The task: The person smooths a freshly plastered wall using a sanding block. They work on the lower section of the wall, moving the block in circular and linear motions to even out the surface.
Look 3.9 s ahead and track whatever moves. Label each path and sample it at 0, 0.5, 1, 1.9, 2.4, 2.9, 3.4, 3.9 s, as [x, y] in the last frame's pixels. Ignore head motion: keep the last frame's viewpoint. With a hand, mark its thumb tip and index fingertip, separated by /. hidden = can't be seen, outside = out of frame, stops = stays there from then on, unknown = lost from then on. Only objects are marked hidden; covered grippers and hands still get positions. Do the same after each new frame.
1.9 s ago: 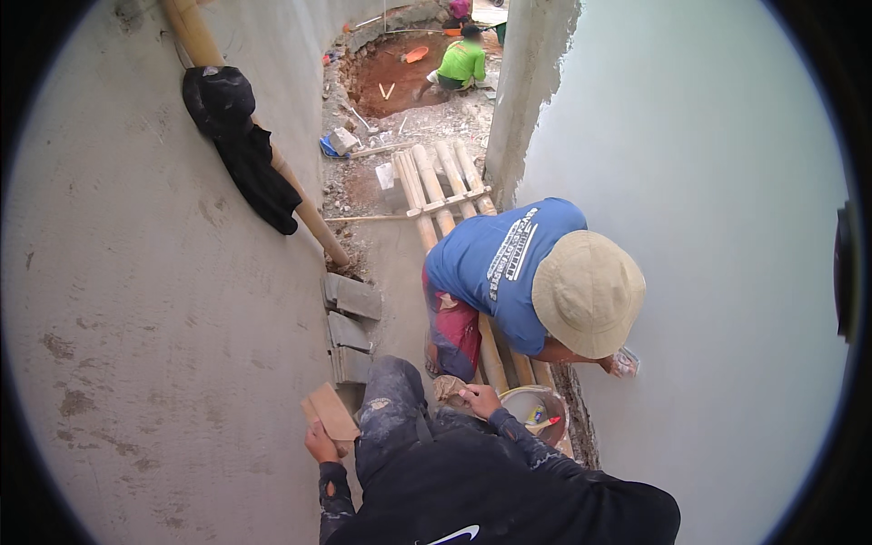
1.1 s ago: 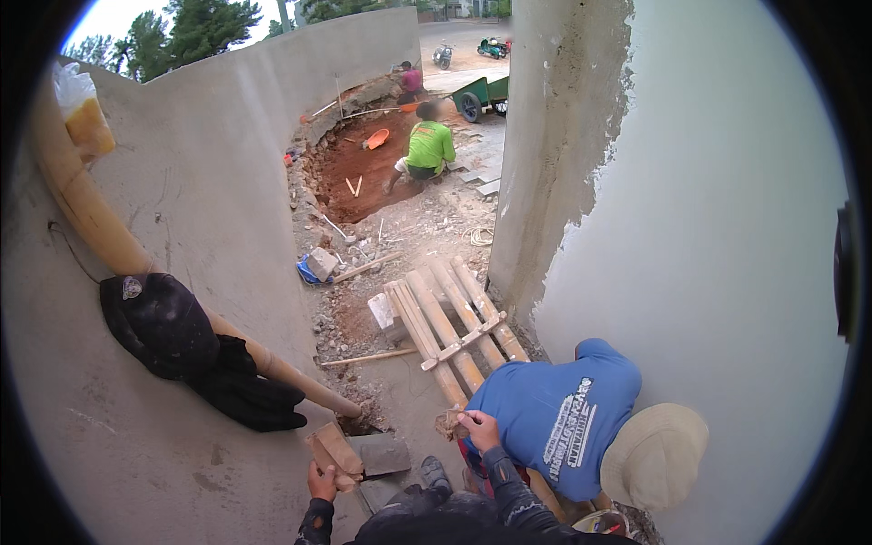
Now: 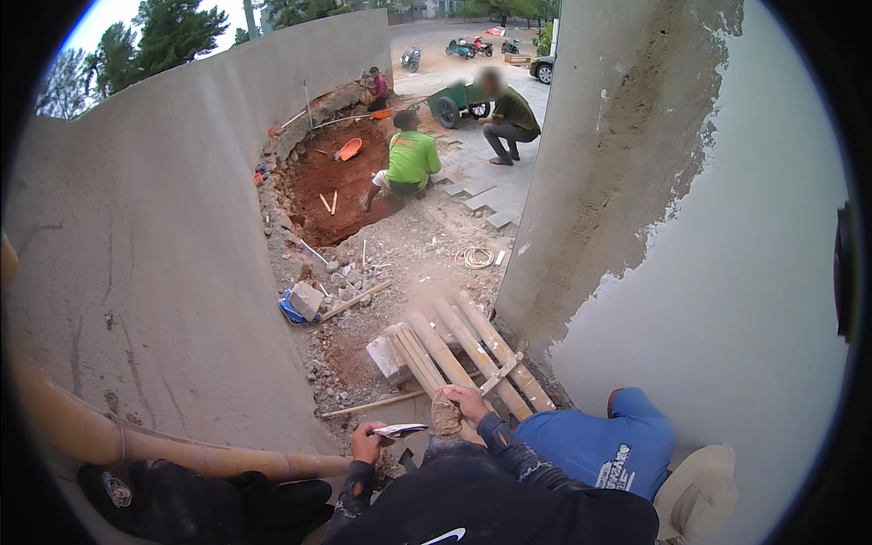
flat brown paper sanding block: [399, 431] [393, 382] [442, 354] [429, 341] [428, 344] [424, 342] [438, 337] [435, 333]
crumpled brown paper wad: [446, 414] [431, 401] [462, 387] [428, 380] [424, 389] [421, 384] stops
left hand: [379, 432]/[381, 426] [379, 386]/[383, 382] [419, 355]/[428, 345] [403, 323]/[414, 318] [418, 317]/[423, 318] [407, 317]/[409, 319] [416, 321]/[418, 317] [414, 303]/[413, 316]
right hand: [444, 390]/[435, 391] [410, 382]/[408, 370] [463, 360]/[471, 361] [446, 356]/[441, 362] [438, 366]/[434, 376] [435, 359]/[432, 369] [445, 355]/[438, 366] [445, 356]/[441, 367]

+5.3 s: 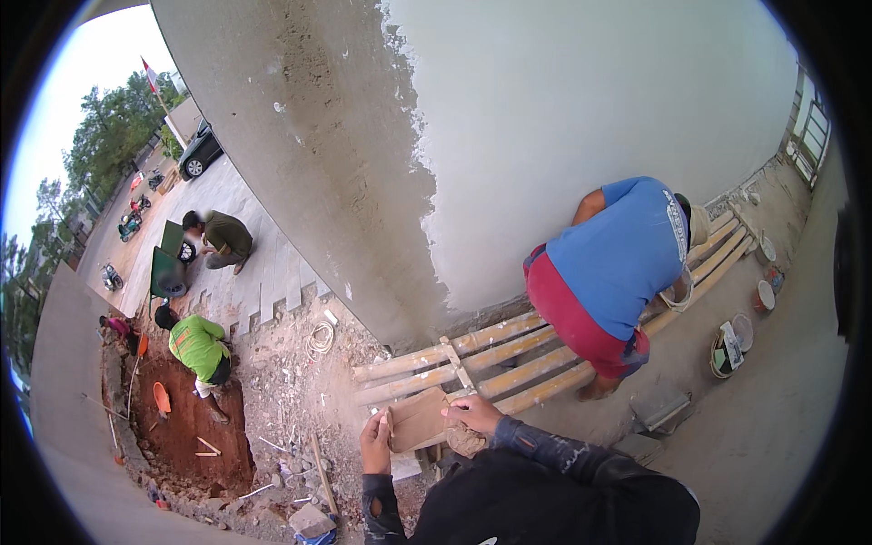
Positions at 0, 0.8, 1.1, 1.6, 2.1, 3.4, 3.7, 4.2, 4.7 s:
flat brown paper sanding block: [418, 418] [417, 414] [417, 411] [418, 405] [471, 410] [433, 387] [437, 376] [407, 338] [444, 352]
crumpled brown paper wad: [465, 439] [472, 433] [466, 430] [462, 438] hidden hidden hidden [386, 376] [325, 356]
left hand: [384, 418]/[389, 410] [395, 419]/[403, 420] [402, 415]/[402, 412] [407, 415]/[397, 415] [445, 415]/[445, 418] [422, 401]/[421, 409] [435, 393]/[424, 400] [422, 388]/[408, 375] [322, 364]/[319, 354]
right hand: [444, 412]/[451, 416] [454, 403]/[453, 404] [454, 401]/[452, 404] [447, 414]/[449, 417] [456, 393]/[452, 394] [443, 375]/[436, 371] [443, 360]/[444, 344] [414, 342]/[391, 347] [446, 342]/[437, 345]

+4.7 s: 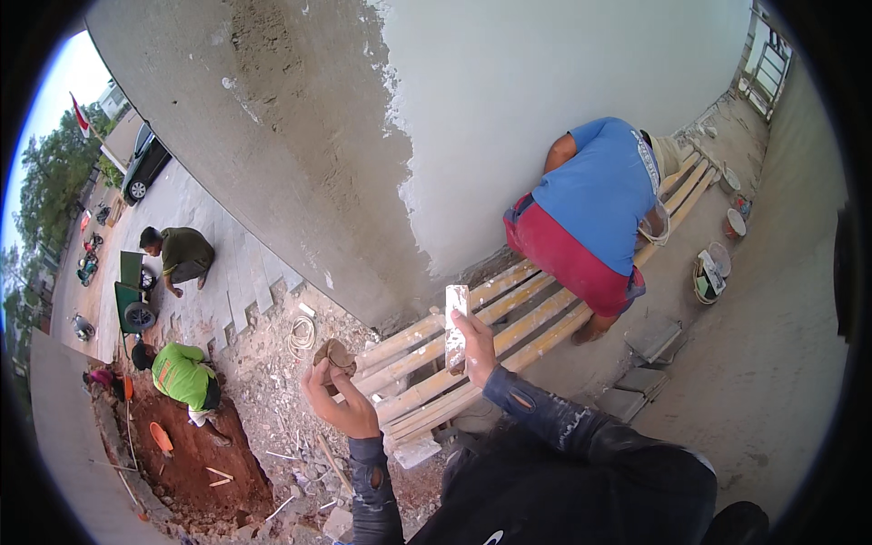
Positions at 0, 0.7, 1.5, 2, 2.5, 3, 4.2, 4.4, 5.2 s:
flat brown paper sanding block: [456, 324] [484, 203] [418, 101] [436, 94] [431, 94] [427, 95] [453, 18] [422, 67] outside
crumpled brown paper wad: [334, 362] outside outside outside outside outside outside outside outside
left hand: [333, 372]/[327, 362] outside outside outside outside outside outside outside outside
right hand: [457, 313]/[446, 318] [480, 200]/[477, 196] [394, 108]/[416, 81] [413, 99]/[428, 72] unknown

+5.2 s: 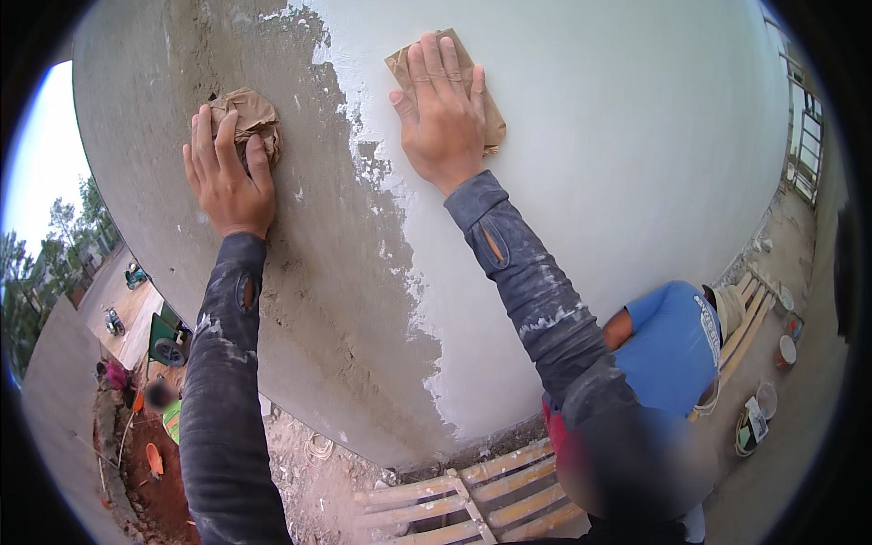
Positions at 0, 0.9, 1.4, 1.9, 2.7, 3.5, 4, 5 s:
flat brown paper sanding block: [444, 93] [429, 45] [490, 31] [492, 14] [466, 283] [457, 300] [520, 328] [556, 301]
crumpled brown paper wad: [245, 125] [241, 131] [239, 134] [244, 128] [242, 122] [208, 119] [231, 134] [215, 121]
right hand: [393, 105]/[410, 57] [375, 61]/[386, 16] [432, 20]/outside [438, 9]/outside [436, 296]/[457, 265] [425, 309]/[448, 281] [507, 327]/[527, 314] [546, 297]/[563, 295]

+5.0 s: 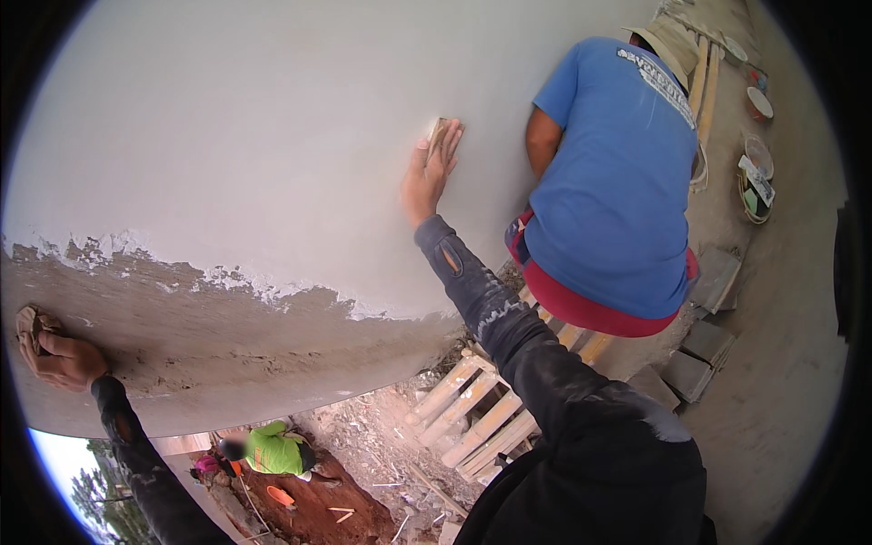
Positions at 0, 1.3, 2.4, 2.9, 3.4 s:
flat brown paper sanding block: [439, 140] [391, 171] [406, 118] [415, 121] [451, 81]
right hand: [418, 146]/[447, 126] [367, 192]/[386, 149] [387, 139]/[411, 98] [395, 132]/[416, 92] [422, 86]/[446, 56]

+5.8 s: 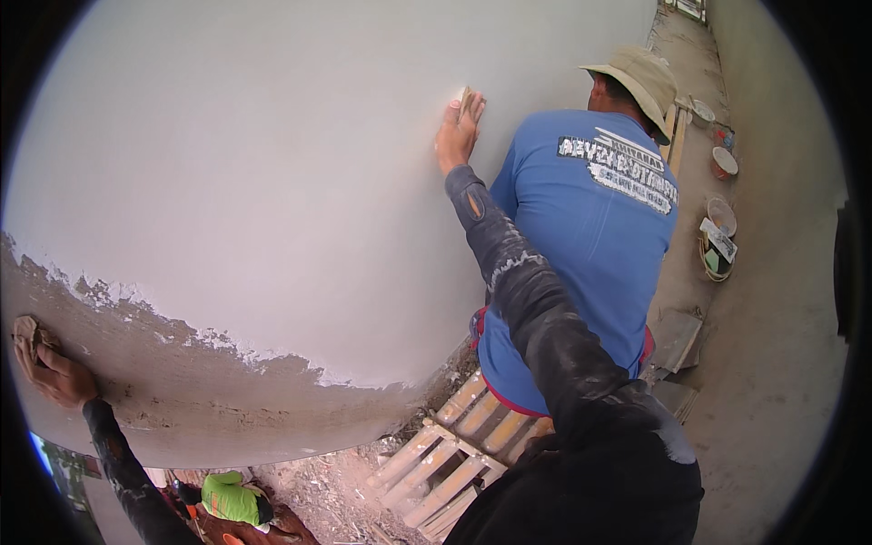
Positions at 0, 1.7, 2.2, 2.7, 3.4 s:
flat brown paper sanding block: [465, 109] [286, 324] [276, 336] [296, 339] [267, 314]
crumpled brown paper wad: [31, 338] hidden hidden [48, 326] [43, 344]
right hand: [448, 104]/[469, 91] [266, 346]/[273, 307] [257, 359]/[253, 324] [280, 356]/[274, 328] [246, 328]/[250, 290]

